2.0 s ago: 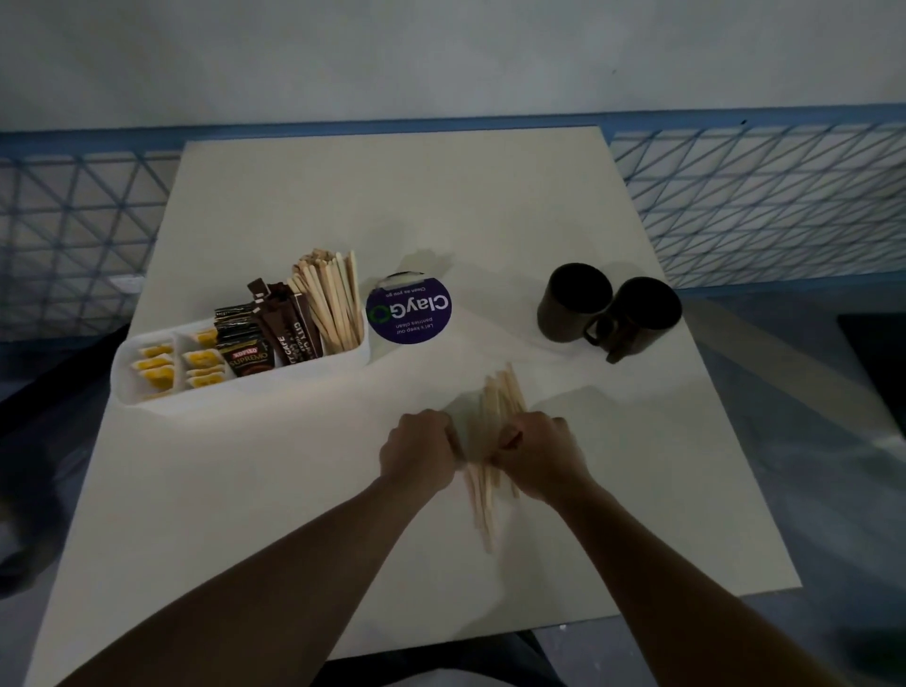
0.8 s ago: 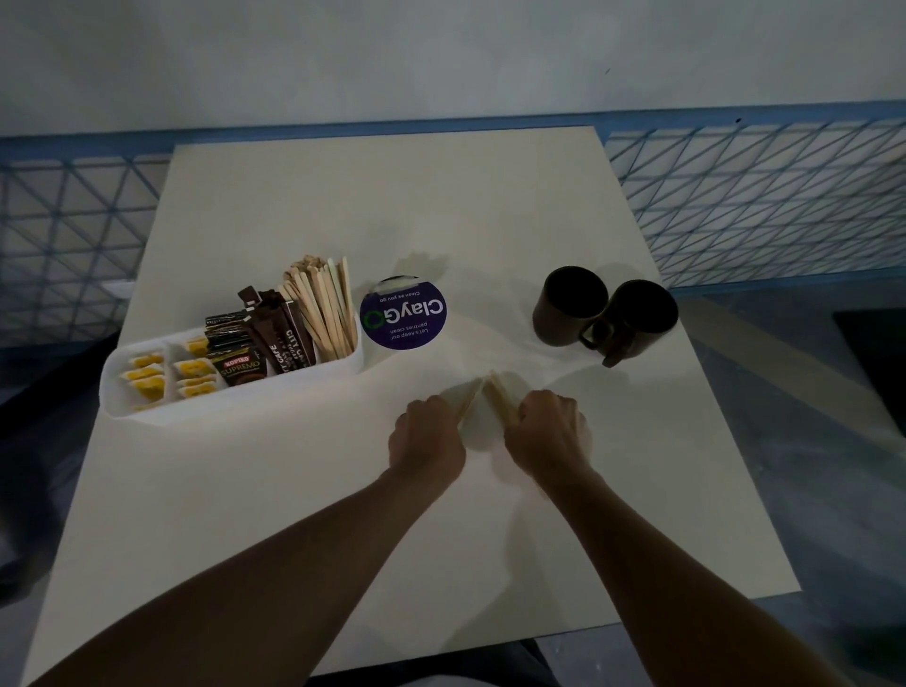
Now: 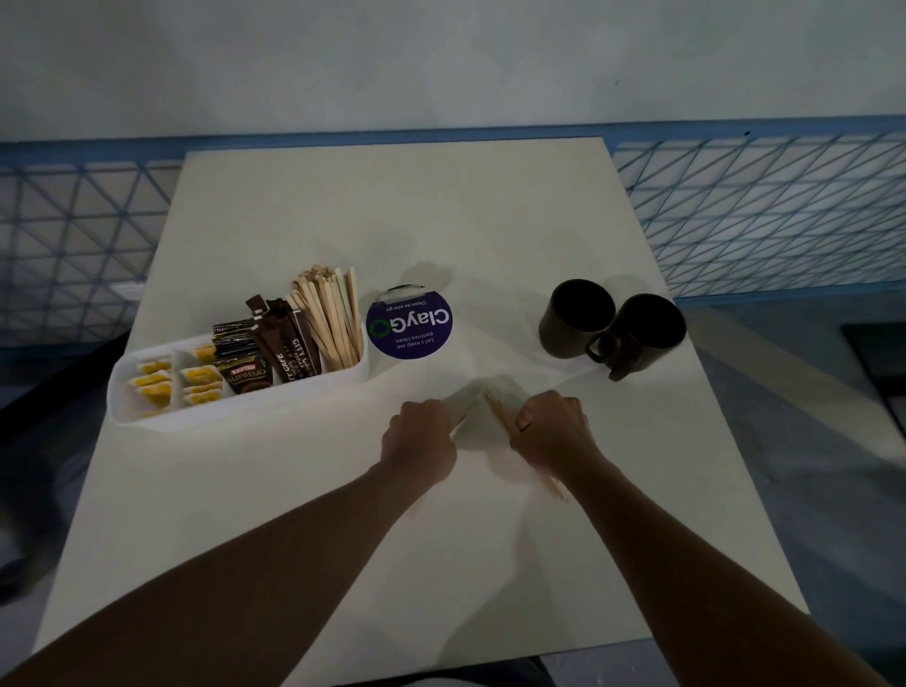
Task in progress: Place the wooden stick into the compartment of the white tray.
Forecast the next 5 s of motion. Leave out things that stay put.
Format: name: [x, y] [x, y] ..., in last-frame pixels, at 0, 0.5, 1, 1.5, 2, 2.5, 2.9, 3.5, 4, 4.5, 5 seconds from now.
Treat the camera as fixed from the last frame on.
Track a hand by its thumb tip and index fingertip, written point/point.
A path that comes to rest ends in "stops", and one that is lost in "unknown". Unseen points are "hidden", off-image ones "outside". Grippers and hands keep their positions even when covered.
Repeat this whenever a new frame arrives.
bunch of wooden stir sticks: [447, 436] [438, 443] [441, 425] [438, 430] [432, 433] [430, 448] [422, 447] [379, 364] [288, 272] [309, 308] hidden
bunch of wooden stir sticks: [521, 439] [521, 438] [520, 431] [517, 442] [536, 412] [523, 423] [514, 425] [441, 354] [354, 254] [338, 305] hidden
left hand: [447, 437]/[437, 418] [443, 411]/[431, 404] [436, 444]/[425, 427] [442, 440]/[431, 420] [444, 439]/[442, 436] [441, 429]/[451, 435] [433, 430]/[444, 437] [385, 357]/[402, 361] [291, 277]/[311, 267] [309, 314]/[318, 320] [313, 294]/[274, 265]
right hand: [523, 432]/[527, 437] [520, 437]/[525, 439] [519, 434]/[523, 431] [507, 442]/[516, 434] [528, 411]/[522, 411] [518, 443]/[522, 428] [510, 447]/[514, 434] [439, 362]/[416, 370] [347, 260]/[321, 259] [336, 320]/[326, 314] [356, 300]/[369, 271]

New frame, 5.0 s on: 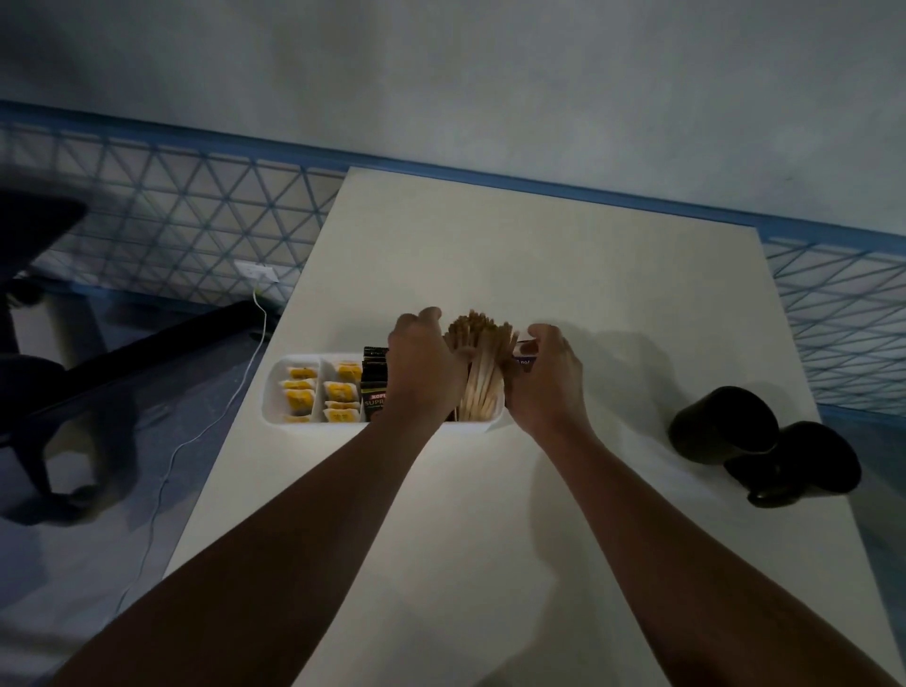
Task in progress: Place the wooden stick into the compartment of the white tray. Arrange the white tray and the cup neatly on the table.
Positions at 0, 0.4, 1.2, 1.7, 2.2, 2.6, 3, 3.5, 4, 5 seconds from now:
white condiment tray: [379, 394] [379, 394] [379, 394] [386, 398] [395, 385] [437, 307] [454, 233] [449, 198] [449, 200] [445, 206]
left hand: [472, 345]/[439, 307] [483, 326]/[487, 313] [368, 353]/[349, 335] [340, 441]/[278, 383] [339, 416]/[304, 376] [382, 331]/[350, 293] [405, 251]/[375, 219] [409, 207]/[384, 186] [411, 208]/[386, 187] [525, 282]/[514, 273]
right hand: [508, 358]/[524, 331] [493, 360]/[487, 326] [466, 419]/[499, 371] [434, 438]/[480, 370] [447, 420]/[488, 368] [488, 341]/[530, 298] [499, 260]/[534, 229] [487, 220]/[521, 193] [484, 219]/[519, 196] [621, 273]/[631, 260]

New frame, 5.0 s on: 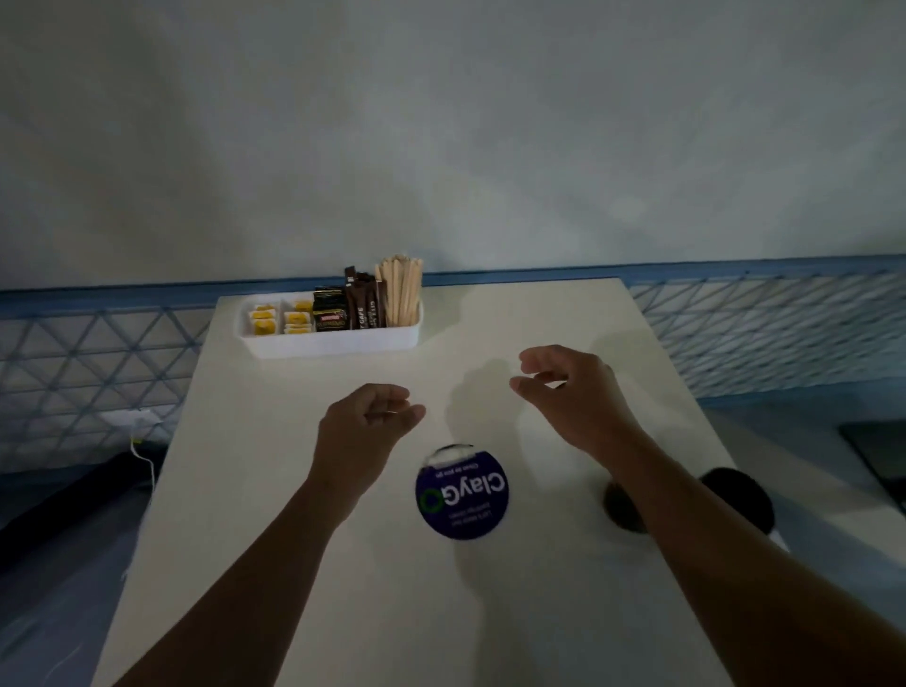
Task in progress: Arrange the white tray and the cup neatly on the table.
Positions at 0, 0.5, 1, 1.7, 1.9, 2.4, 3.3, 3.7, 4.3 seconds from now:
black mug: [626, 506] [626, 506] [626, 506] [652, 489] [653, 489] [566, 434] [458, 321] [453, 309] [455, 307]
black mug: [736, 503] [736, 503] [736, 503] [750, 504] [752, 500] [675, 445] [524, 319] [510, 303] [509, 305]
left hand: [422, 409]/[409, 399] [607, 541]/[597, 528] [713, 584]/[678, 543] [728, 526]/[715, 536] [691, 517]/[694, 543] [588, 465]/[605, 488] [470, 330]/[483, 345] [462, 317]/[472, 326] [464, 309]/[470, 322]
right hand: [513, 378]/[520, 360] [711, 484]/[716, 488] [728, 545]/[737, 573] [768, 540]/[752, 544] [765, 529]/[745, 536] [682, 471]/[668, 493] [530, 328]/[521, 348] [514, 311]/[507, 332] [512, 312]/[511, 329]

